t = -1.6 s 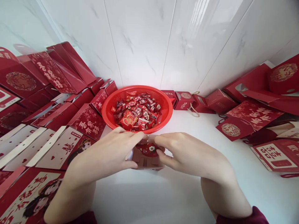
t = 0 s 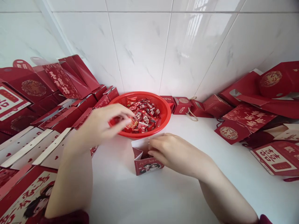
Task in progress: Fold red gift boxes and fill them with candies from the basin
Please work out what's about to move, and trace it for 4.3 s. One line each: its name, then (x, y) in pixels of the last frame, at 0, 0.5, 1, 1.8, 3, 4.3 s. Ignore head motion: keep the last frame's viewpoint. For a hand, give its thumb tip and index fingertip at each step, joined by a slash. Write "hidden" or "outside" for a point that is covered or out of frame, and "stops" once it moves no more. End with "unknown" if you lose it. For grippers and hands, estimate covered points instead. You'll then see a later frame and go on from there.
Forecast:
red gift box with couple picture: (148, 161) (151, 162) (151, 160) (153, 159) (157, 169) (149, 161)
dark red candy packet with gold lettering: hidden hidden (124, 112) (161, 132) (184, 178) (148, 158)
left hand: (128, 122)/(130, 120) (127, 121)/(128, 119) (127, 114)/(126, 111) (149, 139)/(153, 119) (156, 183)/(160, 165) (114, 110)/(111, 108)
right hand: (153, 150)/(147, 157) (157, 150)/(152, 159) (157, 148)/(156, 157) (175, 131)/(170, 130) (197, 162)/(192, 168) (162, 158)/(155, 147)

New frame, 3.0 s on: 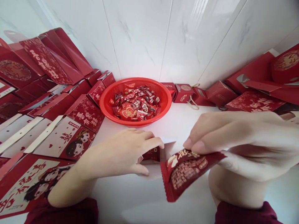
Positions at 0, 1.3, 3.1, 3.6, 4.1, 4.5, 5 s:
red gift box with couple picture: (154, 157) (146, 148) (141, 147) (141, 150) (141, 151) (140, 150) (141, 154)
dark red candy packet with gold lettering: (188, 170) (145, 146) (145, 146) (145, 146) (145, 146) hidden hidden
orange-red candy packet: hidden hidden (126, 104) (139, 135) (136, 141) (148, 132) (156, 129)
left hand: (153, 170)/(158, 153) (107, 96)/(104, 94) (130, 106)/(130, 99) (135, 135)/(150, 133) (133, 136)/(141, 142) (142, 129)/(149, 123) (149, 134)/(143, 146)
right hand: (202, 150)/(197, 157) (160, 145)/(153, 135) (154, 146)/(149, 142) (154, 146)/(149, 142) (153, 146)/(147, 142) (151, 143)/(145, 138) (156, 138)/(156, 149)

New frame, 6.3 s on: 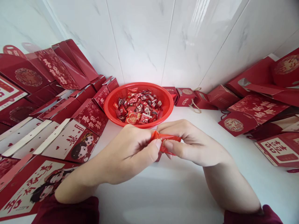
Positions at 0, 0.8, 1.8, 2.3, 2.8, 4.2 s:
red gift box with couple picture: (158, 158) (158, 158) (158, 158) (158, 158) (144, 152) (150, 154)
orange-red candy packet: (164, 142) (166, 143) (162, 145) (143, 142) hidden hidden
left hand: (160, 142)/(151, 164) (156, 140)/(152, 165) (152, 148)/(146, 164) (114, 115)/(113, 131) (135, 136)/(135, 135) (142, 143)/(136, 145)
right hand: (162, 148)/(168, 163) (162, 148)/(175, 168) (160, 150)/(169, 164) (150, 140)/(154, 143) (158, 135)/(154, 143) (165, 144)/(173, 151)

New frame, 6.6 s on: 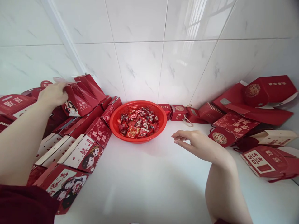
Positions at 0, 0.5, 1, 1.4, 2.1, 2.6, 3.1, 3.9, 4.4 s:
red floral gift box: (237, 125) (237, 125) (237, 125) (237, 125) (227, 115) (220, 108) (175, 159) (157, 158) (158, 160)

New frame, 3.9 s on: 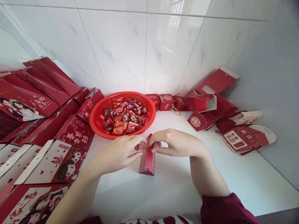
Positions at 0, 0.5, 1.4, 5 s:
red floral gift box: (148, 159) (148, 160) (144, 166) (134, 148)
left hand: (143, 152)/(144, 150) (144, 153)/(143, 156) (145, 153)/(132, 161) (136, 152)/(145, 143)
right hand: (156, 151)/(150, 152) (150, 150)/(150, 151) (151, 148)/(142, 152) unknown

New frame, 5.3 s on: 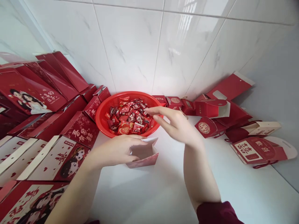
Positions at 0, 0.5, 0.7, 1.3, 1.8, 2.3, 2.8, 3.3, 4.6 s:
pink and red wrapped candy: hidden hidden (142, 119) (157, 136) (144, 146) (139, 149) (139, 149) (139, 149) hidden
left hand: (143, 156)/(154, 146) (144, 160)/(152, 155) (142, 160)/(154, 151) (143, 158)/(152, 153) (145, 158)/(146, 157) (138, 147)/(138, 154) (121, 123)/(120, 119) (118, 126)/(117, 129) (140, 142)/(129, 139)
right hand: (156, 117)/(144, 113) (137, 132)/(136, 128) (141, 124)/(142, 122) (161, 142)/(160, 135) (153, 149)/(146, 146) (149, 147)/(144, 149) (148, 146)/(145, 153) (148, 145)/(150, 153) (150, 140)/(146, 145)

